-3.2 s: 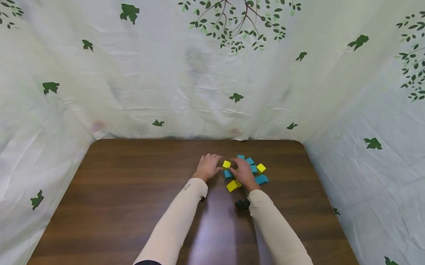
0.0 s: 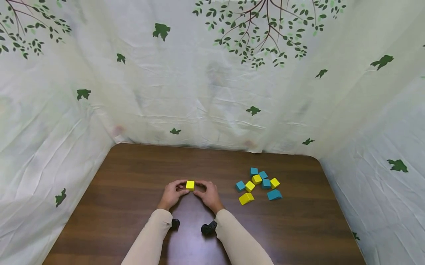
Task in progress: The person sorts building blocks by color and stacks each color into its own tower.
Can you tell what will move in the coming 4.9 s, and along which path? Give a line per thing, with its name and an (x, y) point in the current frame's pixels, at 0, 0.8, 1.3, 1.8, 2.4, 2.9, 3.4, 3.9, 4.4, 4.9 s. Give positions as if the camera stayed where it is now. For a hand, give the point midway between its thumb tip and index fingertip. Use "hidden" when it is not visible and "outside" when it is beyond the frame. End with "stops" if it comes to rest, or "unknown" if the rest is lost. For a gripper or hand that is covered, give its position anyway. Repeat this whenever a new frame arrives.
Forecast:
yellow cube: (250, 186) (250, 186) (250, 186) (250, 186) (250, 187) (251, 185) (245, 179) (225, 180) (208, 183) (200, 187)
right hand: (188, 186) (213, 180) (239, 179) (245, 184) (245, 187) (246, 185) (241, 179) (220, 180) (204, 183) (196, 186)

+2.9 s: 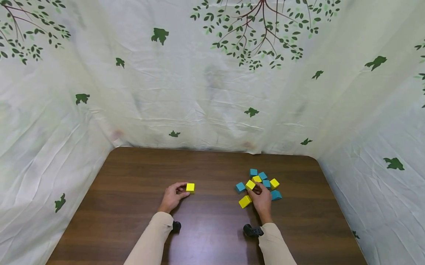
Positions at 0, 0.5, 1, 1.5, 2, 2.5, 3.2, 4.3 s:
yellow cube: (250, 185) (244, 180) (225, 181) (208, 185) (200, 189) stops
right hand: (245, 186) (240, 181) (220, 181) (204, 185) (195, 188) (193, 188) (194, 188) (239, 174)

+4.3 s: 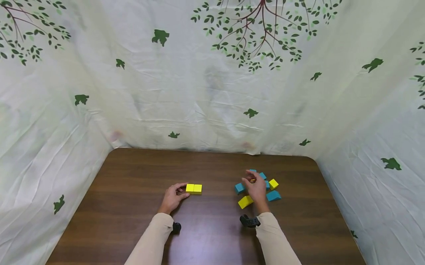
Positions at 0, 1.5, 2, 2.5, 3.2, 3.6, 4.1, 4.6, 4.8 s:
yellow cube: (254, 180) (255, 181) (254, 181) (252, 179) (236, 178) (223, 180) (207, 181) (196, 182) (193, 183)
right hand: (238, 175) (249, 180) (249, 180) (247, 179) (231, 177) (218, 180) (203, 181) (192, 182) (188, 183)

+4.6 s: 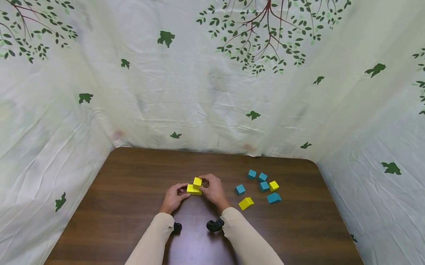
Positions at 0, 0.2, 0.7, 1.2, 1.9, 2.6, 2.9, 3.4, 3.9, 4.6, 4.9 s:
right hand: (193, 183) (190, 184) (187, 186) (186, 186) (210, 177) (259, 176) (265, 179) (266, 183) (268, 185) stops

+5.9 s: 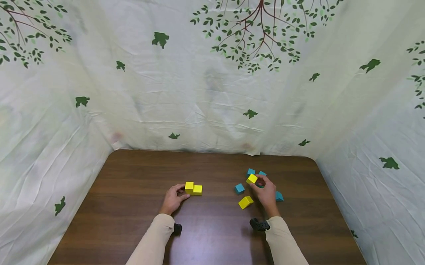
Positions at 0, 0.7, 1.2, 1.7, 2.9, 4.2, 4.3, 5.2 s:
yellow cube: (252, 180) (231, 180) (217, 181) (204, 183) (197, 185) stops
right hand: (247, 179) (227, 180) (212, 181) (200, 182) (194, 185) (239, 201) stops

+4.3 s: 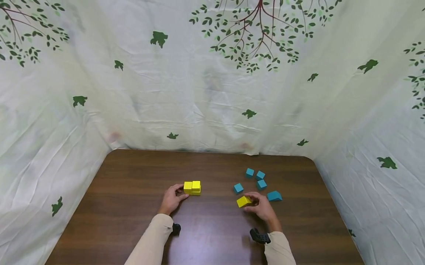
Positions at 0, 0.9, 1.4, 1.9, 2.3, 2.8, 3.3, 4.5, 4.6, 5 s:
yellow triangular block: (244, 201) (242, 200) (235, 199) (222, 193) (214, 184) (203, 181) (192, 182) stops
left hand: (181, 190) (181, 190) (181, 191) (181, 191) (181, 191) (181, 190) (180, 190) (172, 187) (168, 184) (180, 158)
right hand: (238, 201) (239, 201) (232, 200) (220, 193) (211, 185) (200, 181) (190, 182) (201, 183) (206, 182) (226, 180)

